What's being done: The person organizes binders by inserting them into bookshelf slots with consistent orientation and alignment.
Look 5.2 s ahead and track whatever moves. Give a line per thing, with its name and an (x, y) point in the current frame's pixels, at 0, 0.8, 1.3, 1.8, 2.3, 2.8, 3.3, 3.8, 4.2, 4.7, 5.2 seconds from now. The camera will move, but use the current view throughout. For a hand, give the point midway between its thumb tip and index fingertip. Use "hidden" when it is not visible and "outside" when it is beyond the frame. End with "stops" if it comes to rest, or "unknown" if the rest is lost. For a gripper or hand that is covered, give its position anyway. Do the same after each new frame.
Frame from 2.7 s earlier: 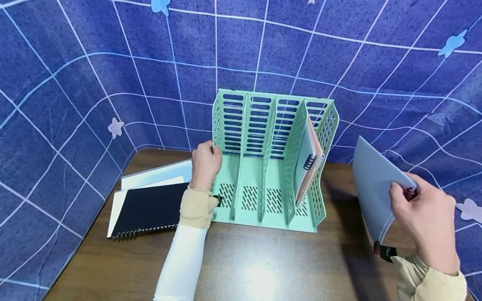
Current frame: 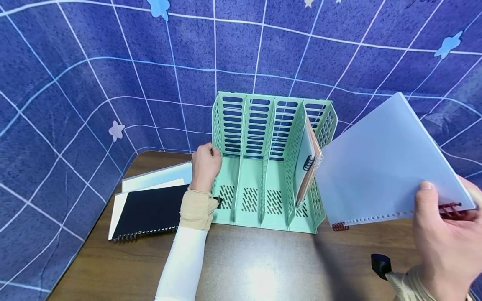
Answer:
large blue binder with red rings: (389, 167) (357, 155) (342, 153) (332, 153) (326, 151) (325, 149) (322, 144) (321, 143) stops
right hand: (425, 177) (385, 162) (363, 154) (342, 152) (335, 151) (329, 147) (325, 144) stops

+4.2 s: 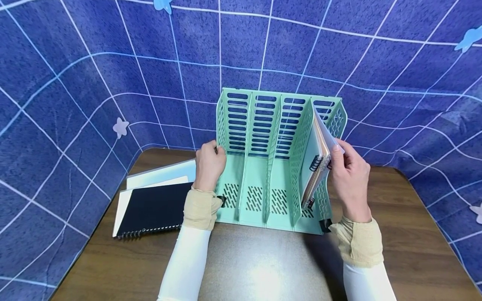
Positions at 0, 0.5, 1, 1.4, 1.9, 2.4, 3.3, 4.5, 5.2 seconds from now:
left hand: (213, 151) (213, 151) (214, 151) (214, 151) (214, 150) (213, 150) (217, 142) (197, 141) (178, 208)
right hand: (328, 142) (328, 143) (329, 143) (331, 143) (333, 141) (350, 141) (322, 164) (322, 171) (323, 169)

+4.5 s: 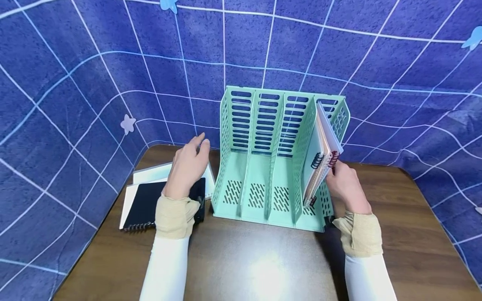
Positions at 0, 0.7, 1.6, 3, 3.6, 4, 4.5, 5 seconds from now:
black spiral notebook: (154, 202) (154, 202) (173, 203) (182, 171) (241, 156) (280, 152) (293, 150) (291, 148)
left hand: (201, 138) (182, 204) (169, 212) (153, 168) (200, 170) (247, 162) (270, 158) (275, 153)

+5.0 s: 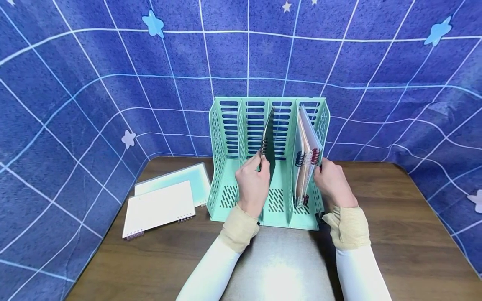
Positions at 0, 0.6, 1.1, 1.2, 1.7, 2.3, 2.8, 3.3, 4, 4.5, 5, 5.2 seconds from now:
pale lavender notebook with purple rings: (160, 208) (160, 208) (160, 208) (160, 208) (160, 208) (160, 208) (160, 208) (160, 208) (160, 208) (177, 194) stops
left hand: (260, 155) (260, 159) (261, 168) (261, 169) (261, 167) (262, 162) (243, 170) (190, 191) (169, 212) (167, 212) stops

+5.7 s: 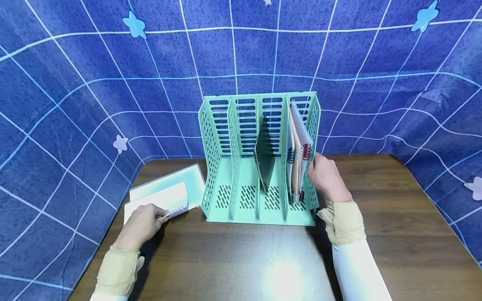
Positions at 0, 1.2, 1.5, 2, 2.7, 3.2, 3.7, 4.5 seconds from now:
pale lavender notebook with purple rings: (157, 202) (171, 189) (175, 192) (184, 184) (230, 166) (259, 164) (271, 157) (274, 159)
left hand: (161, 216) (144, 192) (143, 185) (144, 176) (187, 164) (223, 160) (241, 159) (252, 168)

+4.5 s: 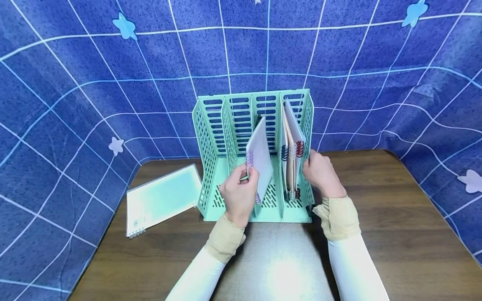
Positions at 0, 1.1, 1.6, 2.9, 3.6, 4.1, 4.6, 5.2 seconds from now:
left hand: (246, 168) (252, 175) (251, 173) (250, 170) (253, 173) (245, 167) (201, 149) (173, 173)

